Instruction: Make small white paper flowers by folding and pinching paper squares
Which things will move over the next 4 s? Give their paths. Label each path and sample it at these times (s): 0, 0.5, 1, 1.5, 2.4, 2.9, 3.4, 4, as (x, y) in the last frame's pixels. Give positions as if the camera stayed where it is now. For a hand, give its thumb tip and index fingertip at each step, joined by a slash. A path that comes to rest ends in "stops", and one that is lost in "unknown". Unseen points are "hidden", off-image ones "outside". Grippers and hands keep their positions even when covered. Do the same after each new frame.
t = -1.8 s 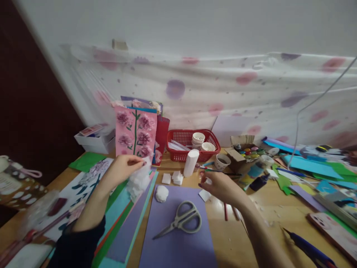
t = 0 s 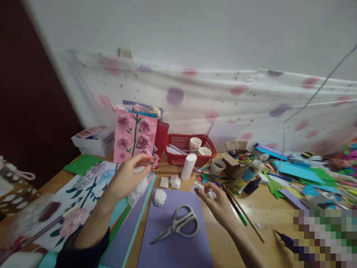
small white paper square: (197, 189) (175, 152) (188, 159) (196, 159) (192, 154) (186, 148) (180, 149) (180, 152)
crumpled white tissue: (211, 194) (197, 164) (188, 175) (192, 175) (192, 166) (192, 159) (196, 162) (202, 166)
left hand: (153, 167)/(155, 161) (174, 148)/(171, 149) (187, 160)/(186, 160) (192, 166)/(186, 167) (190, 162)/(195, 161) (183, 154)/(184, 156) (175, 157)/(176, 157) (175, 158)/(180, 147)
right hand: (197, 188)/(201, 194) (197, 139)/(188, 146) (185, 150)/(184, 151) (198, 149)/(197, 150) (191, 147)/(191, 150) (190, 145)/(187, 151) unknown

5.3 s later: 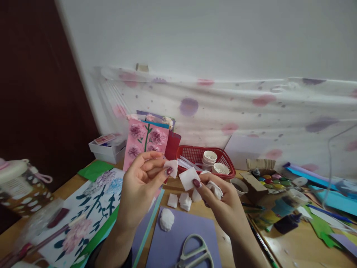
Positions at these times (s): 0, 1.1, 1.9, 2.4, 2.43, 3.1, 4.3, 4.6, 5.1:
small white paper square: (189, 179) (181, 180) (185, 187) (182, 190) (182, 190) (183, 189) (179, 186) (184, 187) (182, 189)
crumpled white tissue: (215, 190) (206, 188) (208, 196) (205, 199) (205, 199) (206, 198) stops
left hand: (172, 169)/(160, 156) (150, 172)/(157, 168) (177, 191)/(179, 192) (182, 196)/(174, 201) (182, 196)/(174, 202) (174, 190)/(170, 172) (169, 191)/(185, 182) (173, 194)/(188, 184) (174, 196)/(186, 182)
right hand: (193, 181)/(191, 190) (184, 180)/(186, 188) (187, 186)/(182, 194) (180, 192)/(181, 197) (180, 193)/(181, 197) (183, 189)/(184, 198) (183, 190)/(181, 188) (184, 187)/(184, 190) (183, 191)/(182, 189)

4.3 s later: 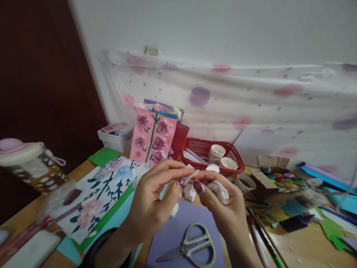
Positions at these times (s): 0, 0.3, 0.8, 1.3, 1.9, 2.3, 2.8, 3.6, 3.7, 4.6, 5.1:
crumpled white tissue: (219, 191) (220, 191) (220, 192) (221, 192) (221, 190) (222, 190) (218, 184) (217, 180) (216, 181) (215, 185) (215, 187)
left hand: (179, 181)/(196, 174) (182, 184)/(200, 175) (184, 187)/(198, 173) (185, 187)/(199, 175) (185, 176)/(189, 166) (175, 173)/(179, 171) (161, 166)/(172, 176) (156, 162)/(160, 158) (176, 173)/(178, 159) (184, 180)/(182, 152) (188, 178)/(177, 155)
right hand: (194, 181)/(190, 179) (195, 178)/(194, 181) (193, 182)/(192, 180) (196, 179)/(193, 182) (196, 177)/(194, 183) (197, 179)/(196, 184) (198, 177)/(199, 185) (197, 172)/(196, 177) (196, 173)/(195, 178) (197, 176)/(198, 184) (196, 177)/(199, 183)

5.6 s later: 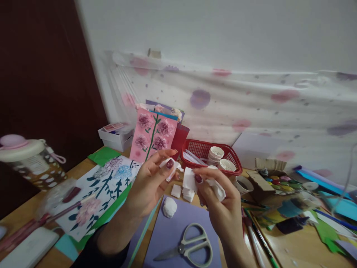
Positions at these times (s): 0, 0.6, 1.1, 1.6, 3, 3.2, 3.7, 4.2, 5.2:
small white paper square: (189, 179) (189, 180) (186, 179) (181, 176) (194, 179) (195, 178) (195, 180) stops
crumpled white tissue: (216, 188) (213, 193) (204, 197) (207, 192) (216, 195) (217, 195) stops
left hand: (176, 162)/(174, 152) (182, 167)/(176, 153) (183, 165)/(179, 158) (176, 167)/(180, 155) (185, 185)/(191, 160) (190, 188)/(194, 167) (188, 187)/(187, 186) (189, 189)/(186, 180) (188, 190)/(188, 186)
right hand: (198, 179)/(194, 174) (191, 180)/(186, 189) (181, 188)/(178, 189) (186, 182)/(184, 188) (196, 183)/(192, 191) (197, 183)/(193, 191) (196, 186)/(189, 191) (196, 184)/(193, 196) (197, 183)/(192, 195)

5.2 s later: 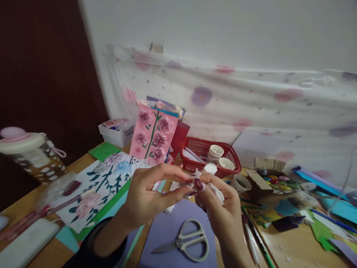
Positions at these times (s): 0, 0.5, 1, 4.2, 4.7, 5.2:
small white paper square: (196, 176) (195, 177) (181, 192) (175, 250) (191, 232) (213, 218)
crumpled white tissue: (217, 194) (215, 193) (215, 214) outside stops
left hand: (186, 186)/(187, 182) (187, 188)/(185, 192) (177, 186)/(167, 184) (171, 254)/(169, 260) (188, 233)/(186, 215) (208, 222)/(204, 199)
right hand: (196, 180)/(191, 191) (196, 181)/(191, 193) (212, 195)/(188, 198) unknown

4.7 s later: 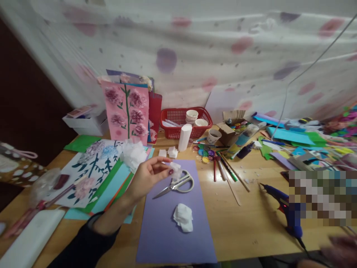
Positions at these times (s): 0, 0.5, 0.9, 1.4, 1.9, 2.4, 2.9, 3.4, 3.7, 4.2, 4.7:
small white paper square: (175, 170) (184, 151) (183, 135) (176, 141) (180, 150) (183, 146) (181, 148) (180, 141) (172, 138) (157, 140) (135, 146)
left hand: (172, 170)/(170, 162) (179, 153)/(177, 142) (178, 139)/(171, 128) (182, 142)/(173, 139) (184, 153)/(178, 154) (176, 153)/(176, 151) (181, 153)/(177, 155) (173, 143)/(168, 130) (160, 131)/(154, 121) (152, 134)/(150, 125) (137, 141)/(137, 139)

